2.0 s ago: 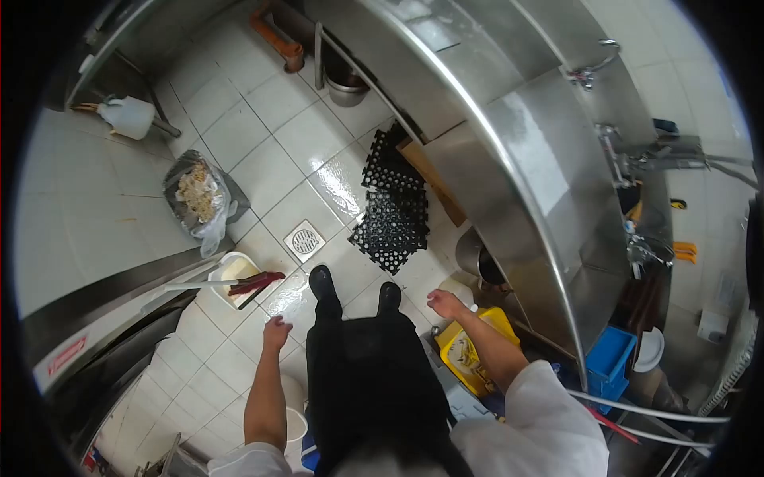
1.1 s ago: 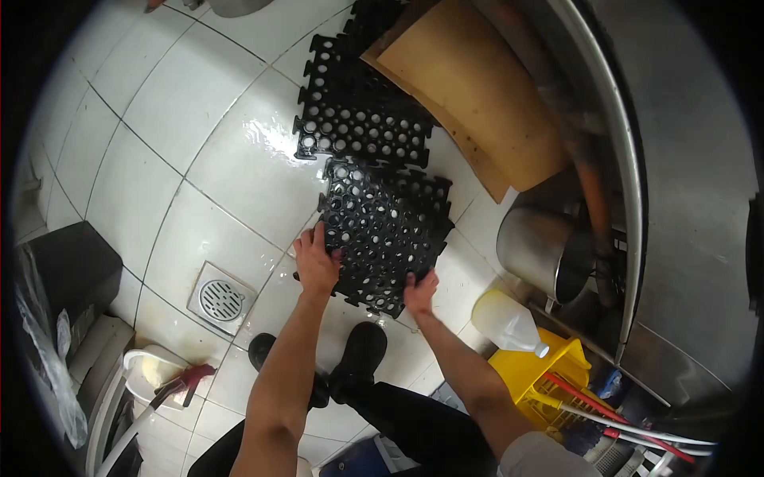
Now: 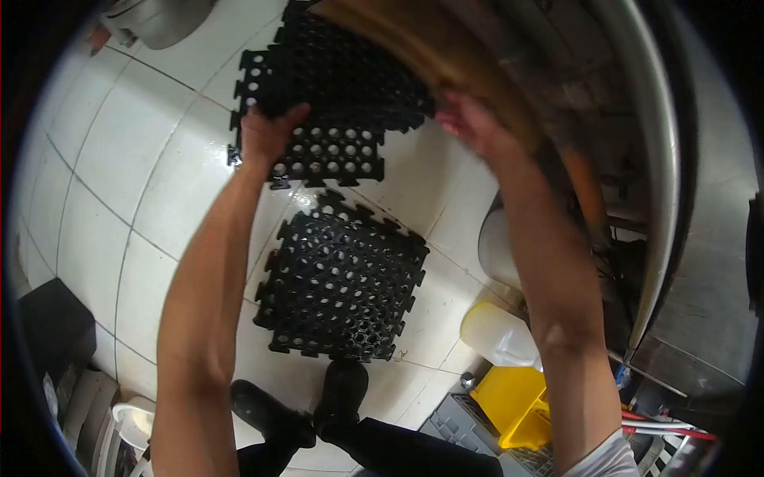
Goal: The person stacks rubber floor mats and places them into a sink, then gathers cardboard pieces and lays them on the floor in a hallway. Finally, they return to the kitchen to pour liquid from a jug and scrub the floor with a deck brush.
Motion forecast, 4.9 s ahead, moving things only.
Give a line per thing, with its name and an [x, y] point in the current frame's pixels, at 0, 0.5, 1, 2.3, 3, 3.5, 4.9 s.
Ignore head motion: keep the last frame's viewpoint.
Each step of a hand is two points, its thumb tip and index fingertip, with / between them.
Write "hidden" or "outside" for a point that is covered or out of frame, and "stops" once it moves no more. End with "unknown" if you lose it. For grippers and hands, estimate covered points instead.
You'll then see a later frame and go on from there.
thick stack of black rubber mats: [346, 69] [344, 84] [342, 77] [321, 95] [302, 100] [266, 132] [161, 214]
black perforated rubber mat: [316, 143] [316, 143] [316, 143] [316, 162] [310, 165] [248, 192] [219, 297]
folded cardboard with green print: [448, 54] [445, 94] stops
left hand: [304, 106]/[271, 96] [312, 95]/[257, 98] [304, 107]/[254, 103] [252, 143]/[255, 142] [256, 112]/[252, 123] [191, 134]/[195, 146] [110, 204]/[126, 211]
right hand: [451, 89]/[450, 85] [414, 138]/[409, 133] [427, 57]/[432, 64] [407, 99]/[410, 99] [358, 101]/[380, 96] [318, 130]/[318, 134] [182, 143]/[215, 140]

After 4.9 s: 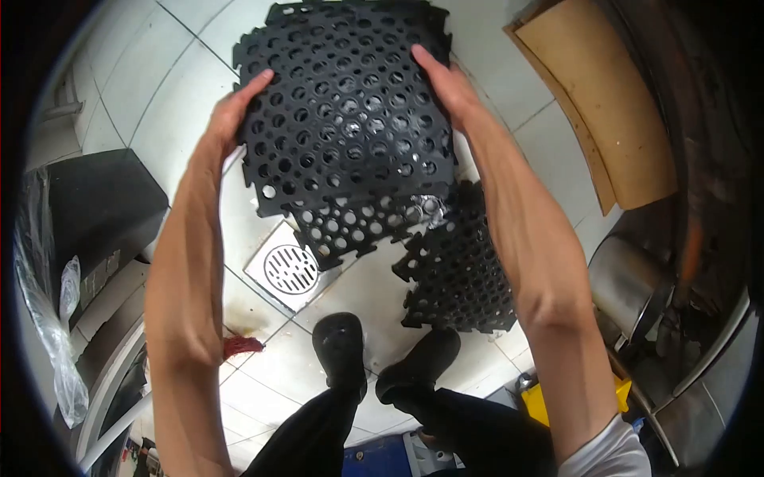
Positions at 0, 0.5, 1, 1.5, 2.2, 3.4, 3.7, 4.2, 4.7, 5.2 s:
small stack of black rubber mats: [460, 268] [460, 268] [460, 268] [460, 268] [460, 268] [480, 268] [486, 268] [474, 294] hidden hidden
thick stack of black rubber mats: [346, 110] [418, 181] [496, 297] [476, 293] [483, 297] [503, 291] [508, 286] [510, 315] hidden hidden
black perforated rubber mat: [358, 227] [296, 288] [362, 192] [335, 180] [269, 197] [503, 285] [509, 282] [513, 312] hidden hidden
left hand: [269, 72]/[275, 92] [317, 130]/[291, 141] [442, 268]/[402, 245] [303, 226]/[303, 239] [142, 308]/[138, 278] [477, 253]/[453, 246] [484, 261]/[444, 234] [472, 278]/[432, 247] unknown
right hand: [407, 49]/[422, 65] [494, 167]/[463, 165] [542, 285]/[545, 278] [545, 278]/[553, 280] [559, 279]/[546, 281] [557, 274]/[527, 271] [563, 286]/[538, 275] [565, 310]/[535, 297] unknown

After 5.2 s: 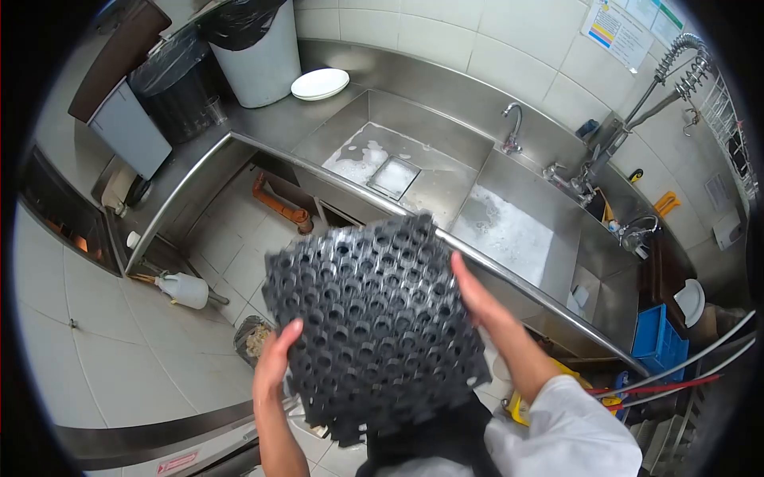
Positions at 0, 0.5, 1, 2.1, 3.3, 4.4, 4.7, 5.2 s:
small stack of black rubber mats: [372, 328] [411, 138] [409, 139] [385, 122] [407, 146] hidden hidden hidden
thick stack of black rubber mats: [372, 324] [408, 138] [404, 149] [382, 130] [378, 147] stops
black perforated rubber mat: [372, 320] [417, 114] [412, 129] [386, 117] [407, 144] hidden hidden hidden
left hand: [296, 320]/[303, 318] [369, 95]/[363, 114] [387, 115]/[382, 126] [369, 127]/[373, 141] [353, 430]/[353, 425] [391, 348]/[389, 349] stops
right hand: [456, 250]/[436, 265] [475, 115]/[450, 131] [449, 149]/[432, 152] [417, 133]/[403, 147] [476, 272]/[484, 252] [438, 286]/[434, 271] [427, 276]/[428, 260] [427, 272]/[427, 257]

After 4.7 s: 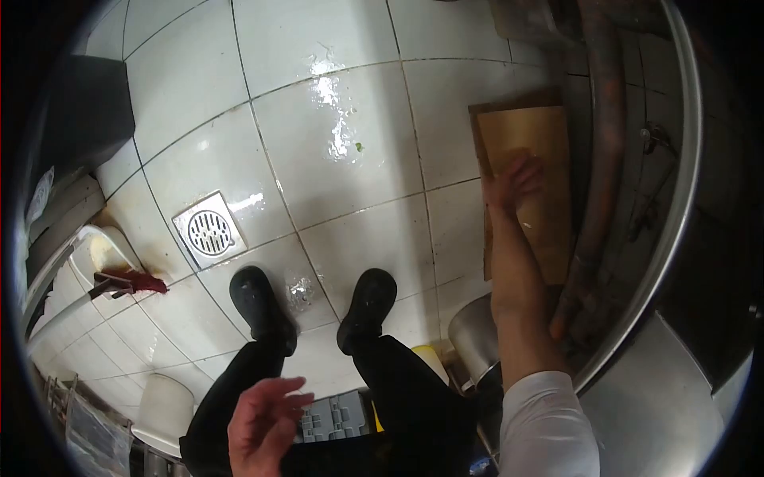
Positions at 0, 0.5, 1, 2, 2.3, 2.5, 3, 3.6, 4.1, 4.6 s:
folded cardboard with green print: [529, 191] [534, 181] [529, 196] hidden outside [130, 468] [137, 475] [154, 476] hidden hidden
large stained cardboard with yellow labels: [481, 143] [481, 143] [481, 143] [481, 143] [481, 143] [481, 143] [310, 181] [300, 202] hidden hidden
left hand: [281, 418]/[275, 378] [267, 423]/[267, 387] [284, 463]/[285, 428] unknown
right hand: [486, 163]/[529, 148] [491, 155]/[527, 138] [525, 202]/[537, 195] unknown

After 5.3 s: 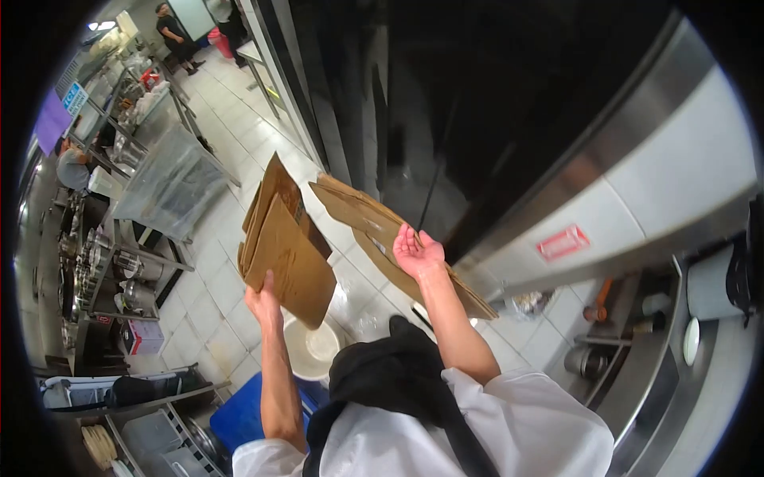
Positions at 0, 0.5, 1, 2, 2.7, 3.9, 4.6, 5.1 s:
folded cardboard with green print: [284, 244] [347, 213] [428, 174] [362, 87] [367, 158] stops
large stained cardboard with yellow labels: [388, 238] [408, 152] [454, 128] [484, 106] [484, 42] [463, 49] [436, 121] [436, 121]
left hand: [268, 268]/[265, 262] [310, 176]/[308, 175] [396, 102]/[396, 101] [368, 43]/[363, 49] [460, 73]/[456, 80] [436, 47]/[435, 47] [404, 91]/[402, 91] [375, 142]/[364, 137]
right hand: [421, 229]/[411, 227] [435, 124]/[429, 117] [494, 118]/[493, 109] [508, 104]/[506, 100] [502, 39]/[499, 36] [493, 39]/[489, 39] [438, 102]/[442, 104] [440, 118]/[442, 118]

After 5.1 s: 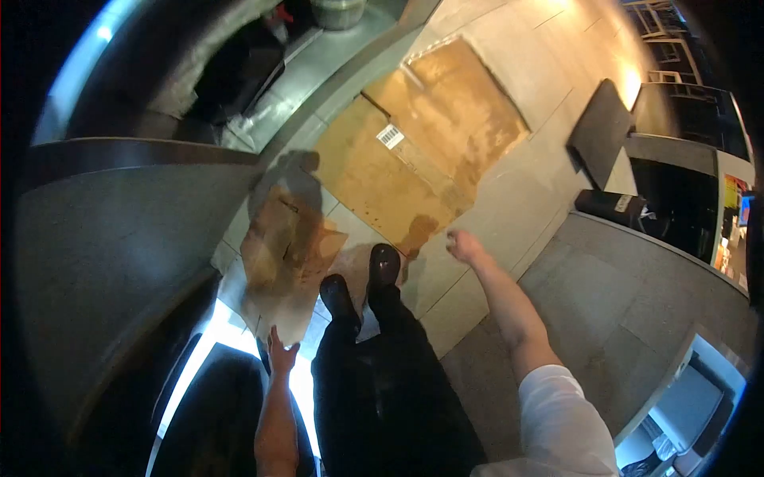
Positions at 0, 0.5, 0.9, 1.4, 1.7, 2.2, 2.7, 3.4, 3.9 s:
folded cardboard with green print: [286, 256] [286, 256] [285, 253] [223, 356] [200, 397] [210, 395] [241, 437] [305, 367] [436, 191]
large stained cardboard with yellow labels: [420, 143] [416, 147] [409, 150] [397, 147] [371, 187] [381, 128] stops
left hand: [300, 340]/[274, 320] [311, 269]/[290, 245] [277, 279]/[271, 276] [208, 435]/[199, 428] outside/[184, 476] outside outside outside [698, 269]/[660, 252]
right hand: [449, 245]/[452, 231] [393, 197]/[411, 174] [399, 192]/[399, 187] [374, 265]/[370, 257] [340, 311]/[331, 302] [306, 336]/[312, 311] [505, 394]/[508, 384] [607, 319]/[605, 305] [609, 301]/[604, 298]

